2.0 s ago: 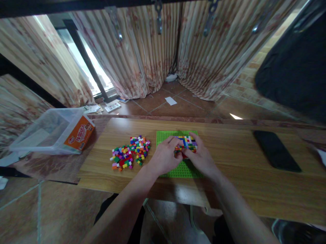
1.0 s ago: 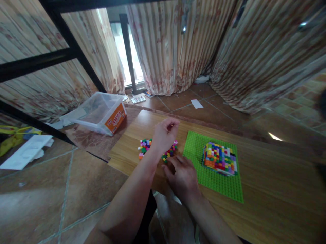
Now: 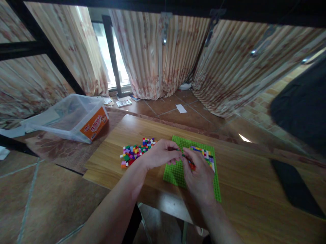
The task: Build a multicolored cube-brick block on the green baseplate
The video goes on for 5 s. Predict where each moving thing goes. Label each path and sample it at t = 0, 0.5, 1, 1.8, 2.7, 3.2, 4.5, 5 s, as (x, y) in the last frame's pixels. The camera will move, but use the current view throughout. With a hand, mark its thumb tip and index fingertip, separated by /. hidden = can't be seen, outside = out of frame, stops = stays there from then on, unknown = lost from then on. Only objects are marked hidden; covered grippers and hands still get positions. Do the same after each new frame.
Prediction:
small yellow cube brick: (182, 154) hidden hidden hidden hidden hidden (197, 158) (204, 159)
left hand: (184, 156)/(182, 158) (189, 153)/(187, 155) (187, 153)/(187, 157) (190, 155)/(189, 157) (189, 157)/(190, 160) (190, 157)/(191, 160) (200, 158)/(194, 161) (201, 161)/(197, 164)
right hand: (184, 157)/(181, 150) (210, 156)/(206, 150) (203, 160)/(197, 158) (193, 161)/(189, 158) (194, 163)/(191, 159) (195, 160)/(192, 159) (198, 161)/(196, 156) (204, 162)/(202, 160)

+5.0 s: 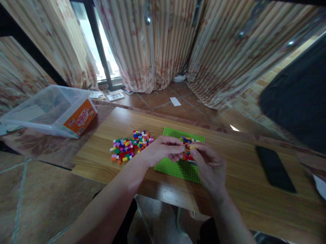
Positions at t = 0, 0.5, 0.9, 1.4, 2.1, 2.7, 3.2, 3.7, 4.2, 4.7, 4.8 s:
small yellow cube brick: (192, 148) (207, 143) (204, 144) (203, 143) (207, 144) (207, 142) (190, 149) (185, 152) stops
left hand: (188, 149)/(185, 153) (187, 158)/(185, 160) (187, 158)/(185, 157) (188, 157)/(185, 155) (186, 151)/(188, 154) (186, 152)/(189, 156) (177, 141)/(179, 145) (181, 150)/(181, 151) (181, 154)/(180, 150) stops
right hand: (192, 151)/(190, 148) (209, 142)/(206, 143) (208, 142)/(205, 144) (206, 143)/(203, 144) (208, 144)/(208, 143) (208, 143)/(207, 139) (194, 152)/(188, 151) (188, 154)/(184, 154) (191, 153)/(188, 152) stops

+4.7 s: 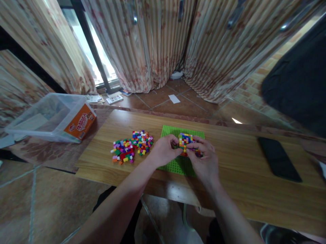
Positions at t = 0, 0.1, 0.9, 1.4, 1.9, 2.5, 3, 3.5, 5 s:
small magenta cube brick: hidden hidden hidden hidden hidden (147, 138) (163, 138) hidden hidden
left hand: (181, 150)/(179, 148) (180, 150)/(179, 148) (166, 135)/(168, 135) (119, 114)/(119, 115) (115, 117)/(114, 119) (147, 138)/(148, 139) (163, 140)/(163, 141) (169, 144)/(170, 146) (176, 154)/(182, 156)
right hand: (189, 149)/(186, 148) (189, 149)/(186, 148) (183, 152)/(182, 149) (137, 160)/(134, 158) (124, 154)/(124, 155) (150, 140)/(148, 138) (164, 138)/(163, 139) (189, 142)/(186, 141) (185, 148)/(184, 150)

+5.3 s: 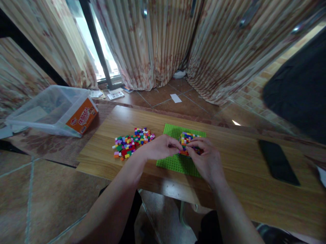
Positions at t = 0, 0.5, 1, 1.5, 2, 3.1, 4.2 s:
left hand: (179, 152)/(184, 154) (179, 153)/(183, 155) (180, 148)/(183, 143) (183, 147)/(185, 143) (172, 148)/(178, 151) (176, 150)/(180, 155) (184, 148)/(188, 148)
right hand: (189, 147)/(187, 148) (188, 146)/(185, 149) (186, 144)/(183, 143) (185, 145)/(182, 145) (183, 149)/(180, 150) (183, 150)/(180, 151) (197, 143)/(192, 142)

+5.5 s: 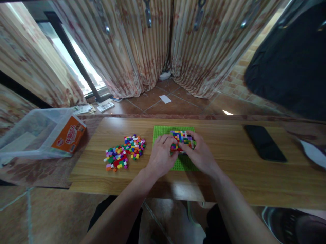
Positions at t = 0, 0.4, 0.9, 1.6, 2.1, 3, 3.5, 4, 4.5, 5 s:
left hand: (175, 150)/(177, 146) (175, 151)/(177, 145) (177, 152)/(178, 143) (159, 147)/(163, 140) (102, 156)/(110, 149) (144, 154)/(145, 155) (173, 153)/(176, 154) (174, 153)/(169, 139) (175, 153)/(169, 138) (166, 157)/(165, 144)

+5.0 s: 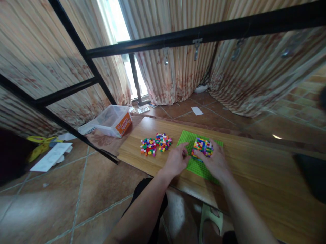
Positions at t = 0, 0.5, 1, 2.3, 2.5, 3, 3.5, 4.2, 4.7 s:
green baseplate with multicolored brick block: (198, 155) (198, 155) (198, 155) (198, 155) (198, 155) (204, 159) (200, 158) (196, 155) (196, 155)
left hand: (187, 156)/(189, 145) (150, 156)/(157, 156) (158, 154)/(160, 156) (196, 153)/(193, 151) (196, 153)/(193, 151) (196, 151)/(197, 150) (192, 142)/(193, 144) (201, 147)/(194, 136) (200, 147)/(195, 136)
right hand: (195, 149)/(208, 140) (199, 147)/(208, 140) (204, 145)/(208, 140) (206, 146)/(208, 140) (205, 146)/(208, 141) (224, 145)/(221, 155) (211, 147)/(209, 155) (204, 148)/(208, 148) (206, 149)/(209, 149)

